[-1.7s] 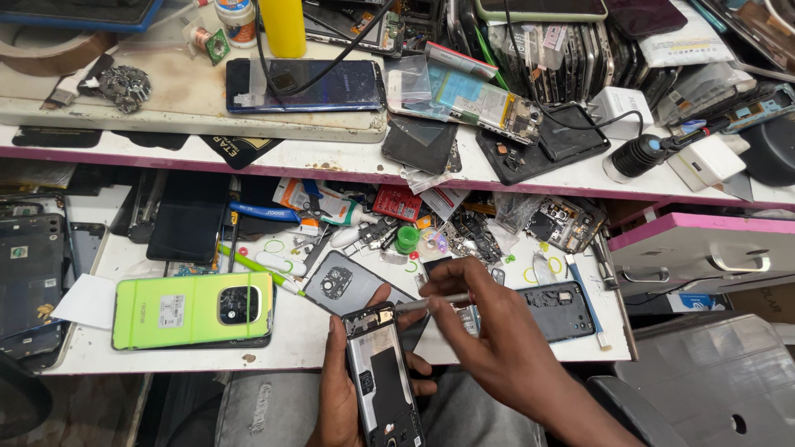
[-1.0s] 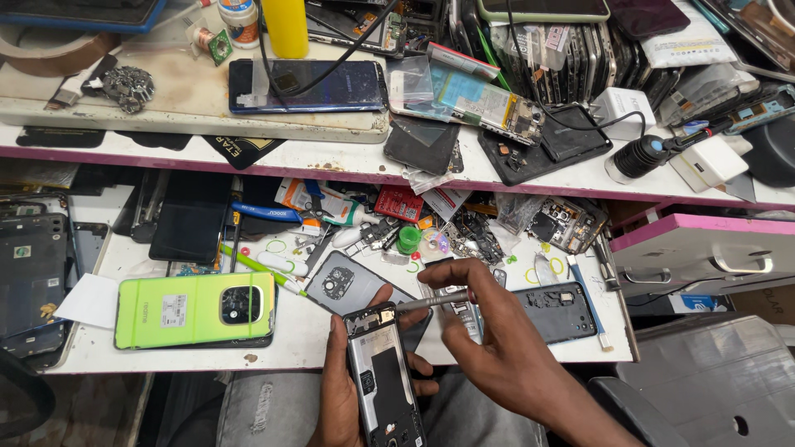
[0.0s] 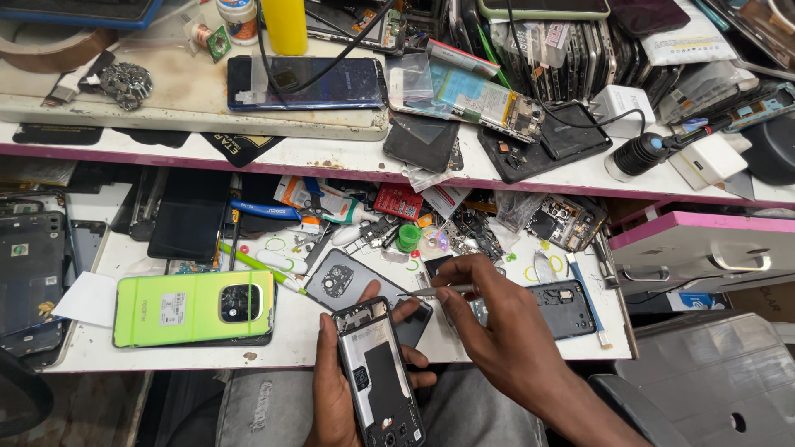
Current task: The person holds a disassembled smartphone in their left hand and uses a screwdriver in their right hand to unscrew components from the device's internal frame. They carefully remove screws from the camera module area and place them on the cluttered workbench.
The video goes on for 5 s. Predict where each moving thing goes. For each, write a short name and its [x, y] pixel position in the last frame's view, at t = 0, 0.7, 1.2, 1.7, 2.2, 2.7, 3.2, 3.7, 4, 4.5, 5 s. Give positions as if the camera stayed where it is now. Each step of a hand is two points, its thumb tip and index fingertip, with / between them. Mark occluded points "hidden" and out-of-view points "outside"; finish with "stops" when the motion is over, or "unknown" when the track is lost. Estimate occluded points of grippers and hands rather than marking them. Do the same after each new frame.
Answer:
silver precision screwdriver with red cap: [436, 291] [431, 297] [427, 308] [427, 310] [426, 311] [421, 308] [423, 304] stops
left hand: [319, 318]/[377, 282] [322, 315]/[396, 297] stops
right hand: [441, 293]/[444, 274] [437, 300]/[441, 283] [430, 312]/[433, 295] [425, 313]/[431, 296] [424, 314]/[434, 299] [420, 321]/[426, 283] [443, 315]/[424, 277] [433, 305]/[432, 280] [433, 306]/[431, 282] [430, 310]/[430, 282] [429, 313]/[428, 283]

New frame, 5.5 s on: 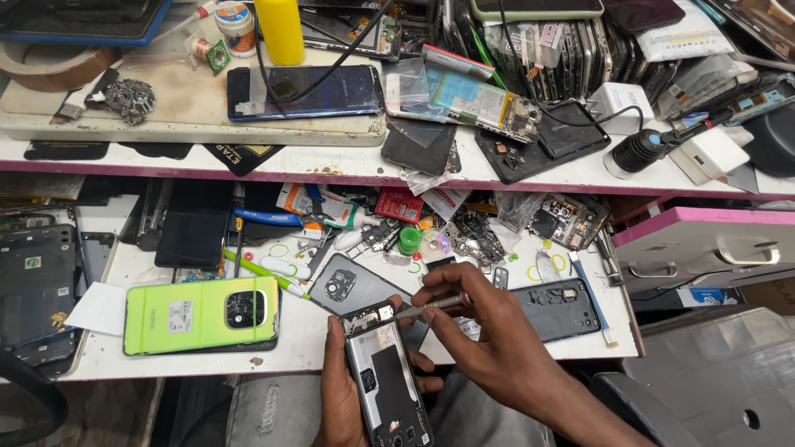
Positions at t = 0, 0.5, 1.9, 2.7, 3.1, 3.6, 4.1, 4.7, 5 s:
silver precision screwdriver with red cap: [427, 307] [435, 297] [423, 308] [433, 311] [428, 322] [420, 331] [420, 333] [418, 334] [410, 342]
left hand: [329, 322]/[399, 303] [312, 322]/[376, 291] [330, 319]/[392, 293] [330, 319]/[399, 289] [329, 318]/[400, 290] [333, 318]/[407, 291] [334, 319]/[405, 294] [334, 320]/[400, 294] [337, 325]/[397, 299]
right hand: [429, 313]/[427, 288] [439, 304]/[438, 277] [427, 314]/[424, 300] [434, 314]/[441, 299] [430, 326]/[437, 310] [418, 337]/[420, 320] [419, 341]/[417, 324] [415, 341]/[415, 323] [406, 356]/[408, 328]

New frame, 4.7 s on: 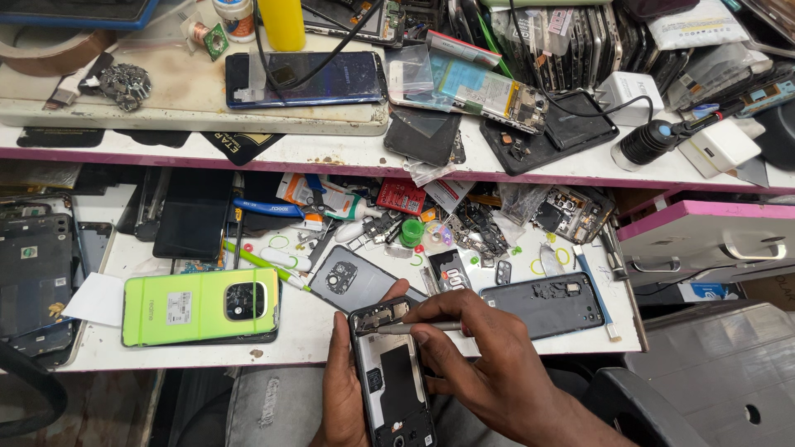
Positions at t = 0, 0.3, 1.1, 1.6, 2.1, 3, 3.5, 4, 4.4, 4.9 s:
silver precision screwdriver with red cap: [421, 328] [413, 336] [419, 318] [424, 314] [425, 311] [425, 308] [421, 314] [416, 321] [416, 316] [422, 315]
left hand: [335, 312]/[402, 287] [338, 317]/[399, 292] [339, 312]/[406, 290] [344, 314]/[404, 291] [342, 315]/[406, 294] [340, 311]/[403, 293] [343, 312]/[412, 305] [348, 314]/[413, 300] [346, 318]/[415, 311] [347, 313]/[413, 298]
right hand: [418, 335]/[418, 316] [409, 350]/[411, 322] [408, 335]/[410, 298] [426, 312]/[429, 309] [430, 314]/[429, 282] [429, 312]/[429, 294] [422, 319]/[422, 303] [421, 333]/[410, 313] [427, 328]/[418, 295] [420, 320]/[426, 303]

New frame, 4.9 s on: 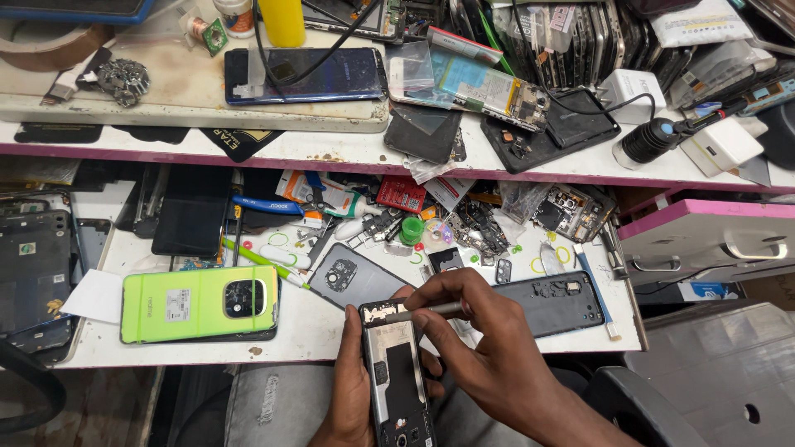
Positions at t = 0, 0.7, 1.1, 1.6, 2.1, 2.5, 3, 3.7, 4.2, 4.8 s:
disassembled smartphone with exposed frame: [397, 377] [383, 370] [383, 371] [388, 372] [394, 376] stops
silver precision screwdriver with red cap: [421, 313] [439, 288] [440, 289] [432, 298] [422, 309] [423, 317] [415, 317] [427, 301] [426, 302] [435, 300]
left hand: [346, 311]/[413, 296] [318, 311]/[390, 281] [322, 308]/[401, 289] [330, 309]/[397, 281] [342, 309]/[407, 286] [345, 309]/[406, 283] [357, 305]/[418, 305] [351, 309]/[405, 282] stops
right hand: [420, 319]/[425, 301] [438, 294]/[445, 271] [438, 295]/[444, 274] [436, 301]/[438, 284] [425, 317]/[425, 302] [423, 326]/[430, 311] [419, 338]/[409, 303] [429, 315]/[435, 275] [446, 318]/[427, 275] [433, 307]/[436, 278]

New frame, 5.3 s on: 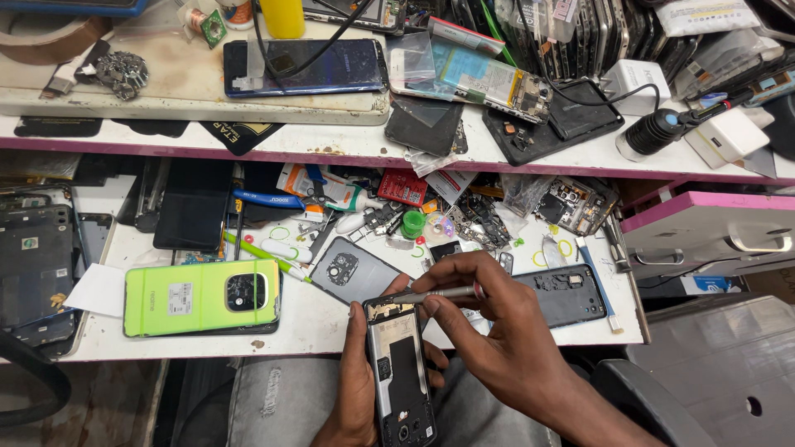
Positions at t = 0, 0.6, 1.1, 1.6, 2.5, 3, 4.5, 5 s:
silver precision screwdriver with red cap: [435, 294] [447, 277] [437, 282] [436, 286] [432, 296] [441, 298] [431, 292] [442, 296]
left hand: [349, 303]/[405, 281] [326, 305]/[379, 268] [326, 301]/[405, 282] [329, 302]/[400, 279] [339, 305]/[400, 277] [345, 307]/[406, 281] [341, 302]/[404, 274] [345, 308]/[401, 280]
right hand: [432, 304]/[436, 277] [450, 284]/[453, 261] [441, 287]/[440, 265] [441, 292]/[440, 272] [431, 303]/[433, 286] [432, 295]/[450, 296] [425, 301]/[434, 293] [429, 292]/[447, 296]

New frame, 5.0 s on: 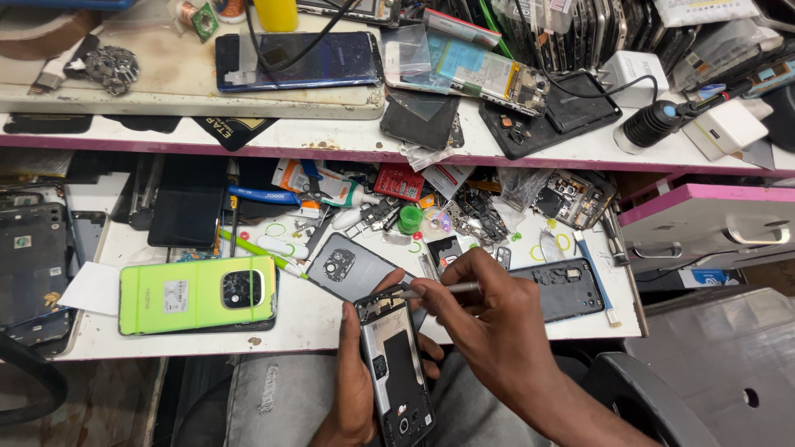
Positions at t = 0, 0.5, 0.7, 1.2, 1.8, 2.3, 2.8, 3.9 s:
silver precision screwdriver with red cap: [439, 291] [420, 304] [425, 286] [429, 283] [433, 282] [432, 281] [437, 280] [427, 303]
left hand: [341, 304]/[398, 275] [347, 308]/[400, 283] [344, 306]/[401, 282] [340, 300]/[400, 274] [342, 301]/[397, 271] [338, 301]/[396, 271] [330, 296]/[389, 268] [341, 299]/[421, 311]
right hand: [425, 286]/[443, 290] [414, 318]/[404, 306] [414, 297]/[435, 271] [420, 300]/[439, 277] [441, 295]/[431, 265] [450, 296]/[430, 266] [434, 285]/[439, 259] [411, 314]/[407, 298]

